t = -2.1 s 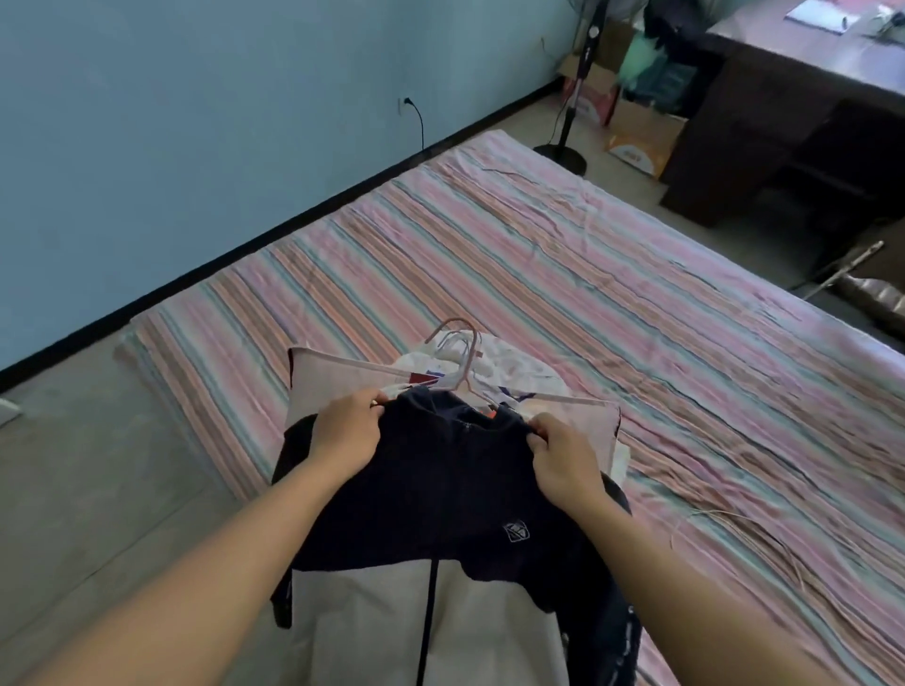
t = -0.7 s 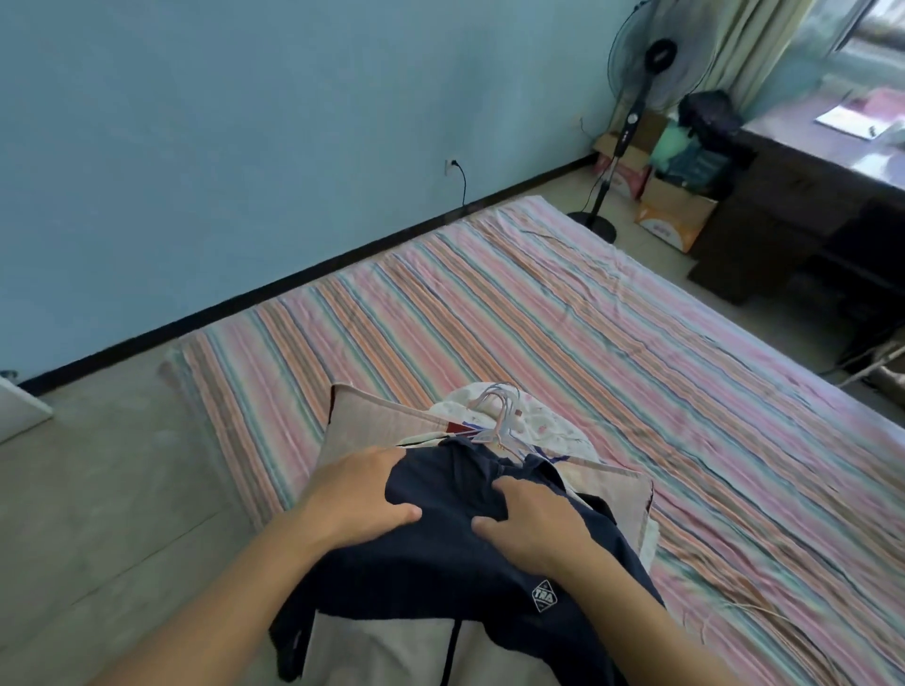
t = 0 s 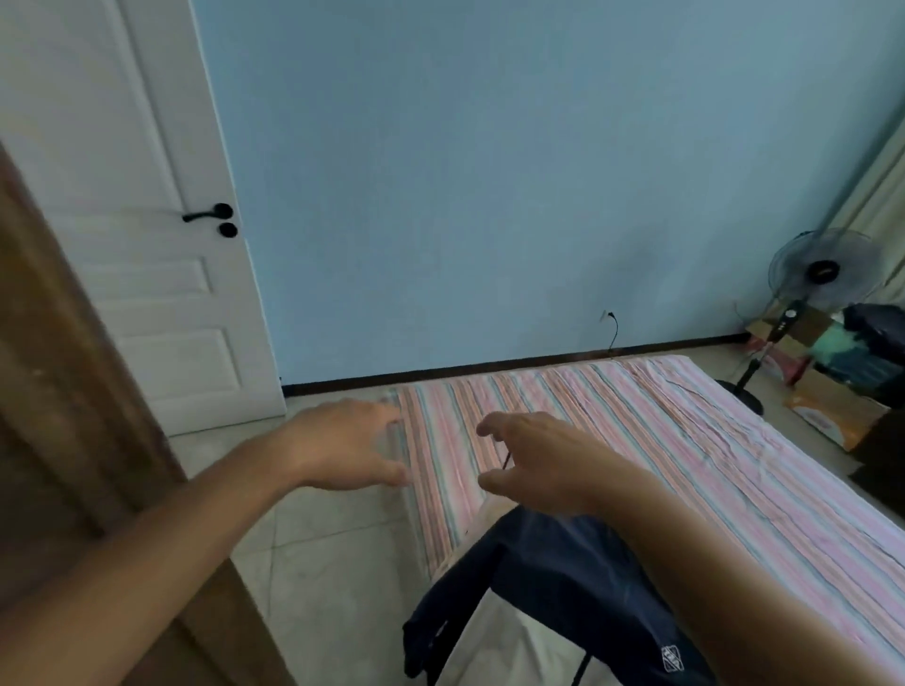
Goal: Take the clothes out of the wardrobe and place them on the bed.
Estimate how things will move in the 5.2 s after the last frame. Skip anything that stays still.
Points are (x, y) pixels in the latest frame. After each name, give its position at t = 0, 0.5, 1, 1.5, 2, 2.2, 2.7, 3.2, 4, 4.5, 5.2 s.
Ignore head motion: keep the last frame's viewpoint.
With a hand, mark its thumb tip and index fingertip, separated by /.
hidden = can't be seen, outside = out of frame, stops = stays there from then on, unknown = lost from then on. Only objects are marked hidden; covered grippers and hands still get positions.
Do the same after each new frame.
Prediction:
gray T-shirt on pink hanger: hidden hidden hidden hidden hidden hidden hidden hidden hidden outside (353, 653)
left hand: (422, 472)/(414, 412) outside/(35, 492) outside unknown
right hand: (475, 469)/(470, 417) (44, 588)/(71, 496) outside unknown

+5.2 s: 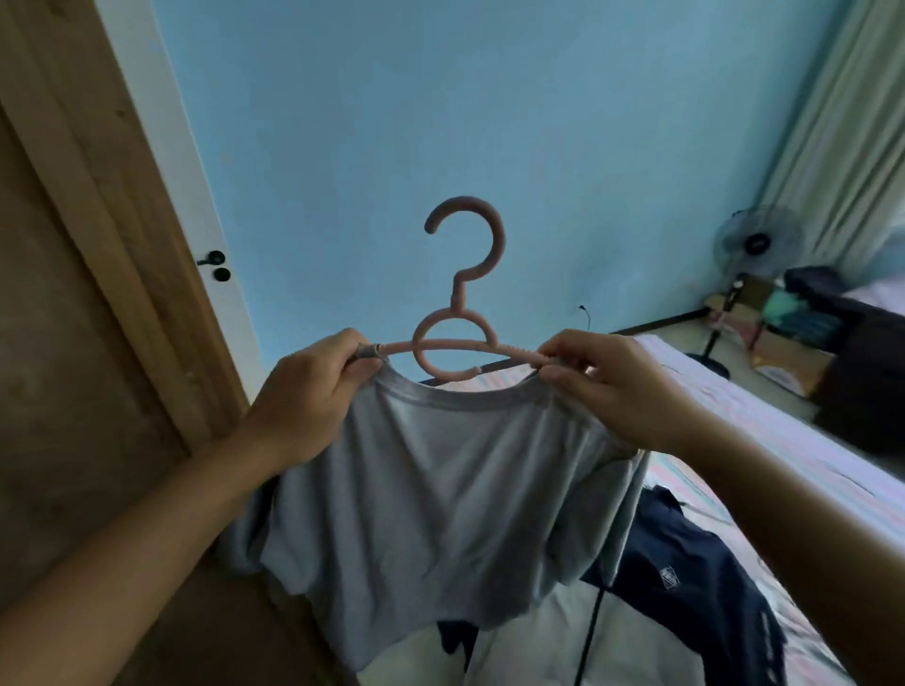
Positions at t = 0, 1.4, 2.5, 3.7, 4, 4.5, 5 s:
gray T-shirt on pink hanger: (438, 509) (637, 585) (622, 555) (505, 598) stops
left hand: (378, 356)/(366, 371) (599, 465)/(605, 461) (610, 511)/(596, 468) (371, 565)/(346, 508) (197, 631)/(146, 570) outside unknown
right hand: (540, 371)/(535, 369) (709, 505)/(707, 513) (645, 515)/(670, 502) (378, 554)/(376, 498) (194, 636)/(186, 573) outside unknown

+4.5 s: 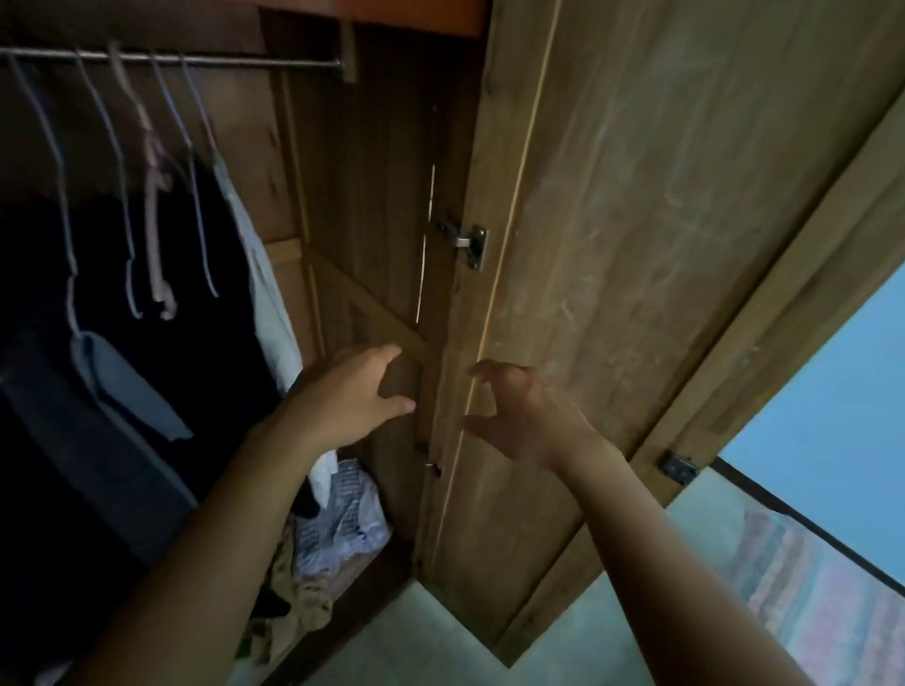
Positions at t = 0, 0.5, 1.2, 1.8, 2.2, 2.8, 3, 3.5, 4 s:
white Coke shirt on wire hanger: (276, 332) (276, 332) (253, 333) (291, 309) (316, 312) (416, 381) (464, 401) (689, 518) (873, 633)
left hand: (421, 397)/(402, 339) (247, 288)/(220, 254) (191, 243)/(185, 225) (192, 215)/(181, 185) (247, 213)/(234, 177) (369, 246)/(354, 198) (402, 230)/(390, 178) (630, 286)/(609, 298) outside/(887, 389)
right hand: (457, 415)/(467, 371) (272, 291)/(296, 287) (220, 213)/(244, 214) (297, 173)/(311, 175) (362, 181)/(373, 197) (521, 249)/(527, 272) (615, 266)/(623, 295) outside outside

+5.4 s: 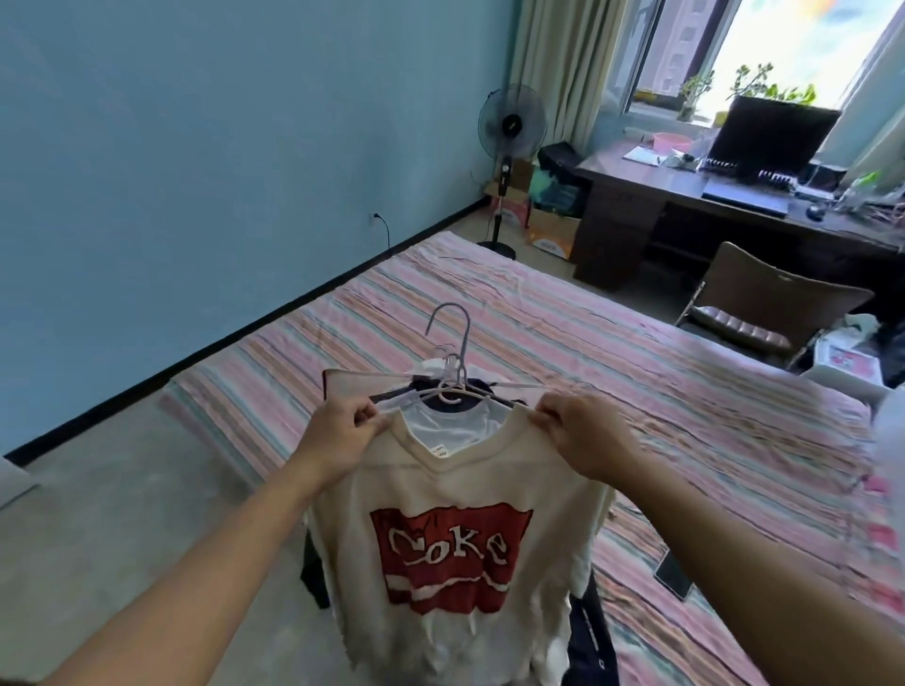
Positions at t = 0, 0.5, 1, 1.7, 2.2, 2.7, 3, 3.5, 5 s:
white Coke shirt on wire hanger: (452, 552) (455, 477) (450, 487) (441, 496) stops
left hand: (388, 415)/(379, 430) (410, 377)/(404, 388) (431, 414)/(412, 383) (429, 383)/(419, 359) (333, 395)/(315, 353) outside outside unknown
right hand: (532, 408)/(541, 424) (511, 384)/(511, 388) (496, 395)/(494, 399) (448, 393)/(454, 374) (356, 396)/(359, 366) outside outside unknown

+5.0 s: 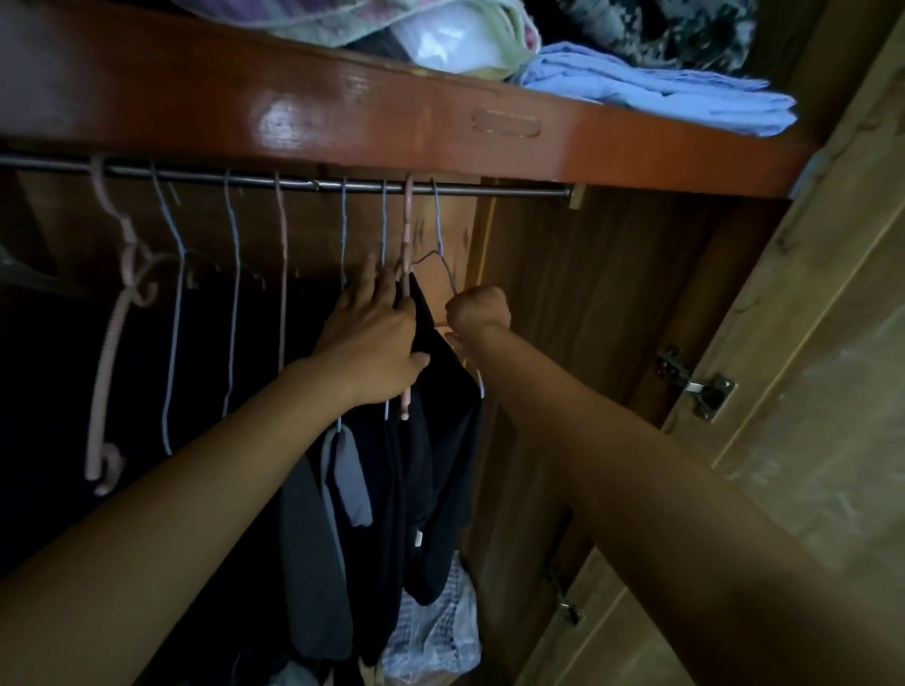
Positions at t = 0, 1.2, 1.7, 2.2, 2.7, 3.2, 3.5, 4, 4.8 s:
black pants on wire hanger: (450, 438) (606, 590) outside outside outside outside hidden hidden outside
left hand: (429, 348)/(409, 280) (580, 387)/(573, 341) (752, 475)/(766, 483) outside outside outside unknown
right hand: (452, 304)/(452, 305) (726, 411)/(727, 454) outside outside unknown

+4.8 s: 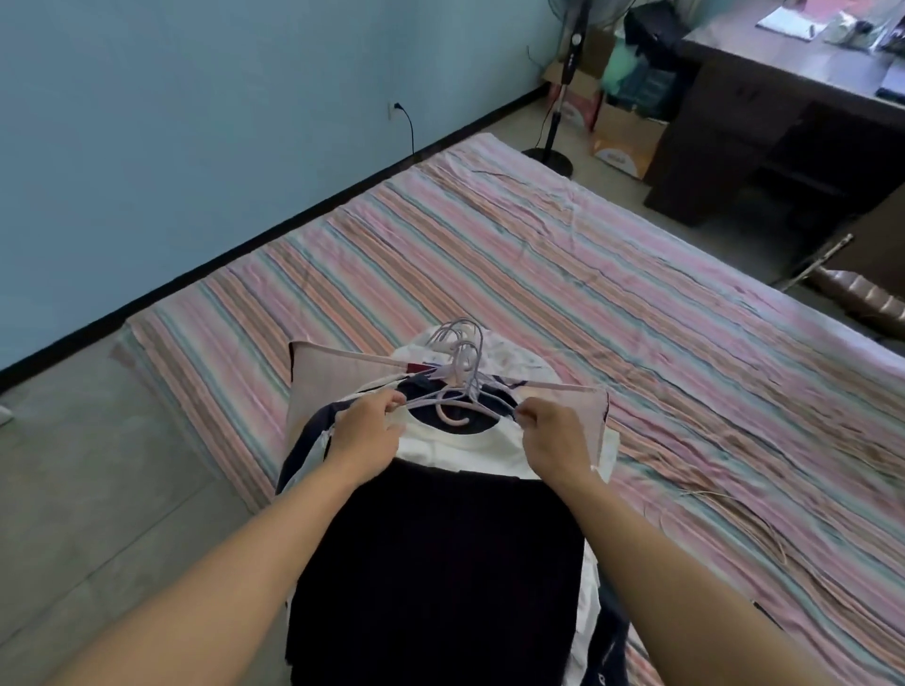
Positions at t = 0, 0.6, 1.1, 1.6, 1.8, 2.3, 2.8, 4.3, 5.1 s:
black pants on wire hanger: (445, 580) (449, 554) (422, 557) (422, 557) (422, 557) hidden hidden hidden hidden
left hand: (400, 421)/(404, 397) (425, 462)/(404, 403) (397, 434)/(383, 378) outside unknown
right hand: (526, 423)/(517, 427) (502, 414)/(501, 409) (424, 444)/(431, 433) outside unknown

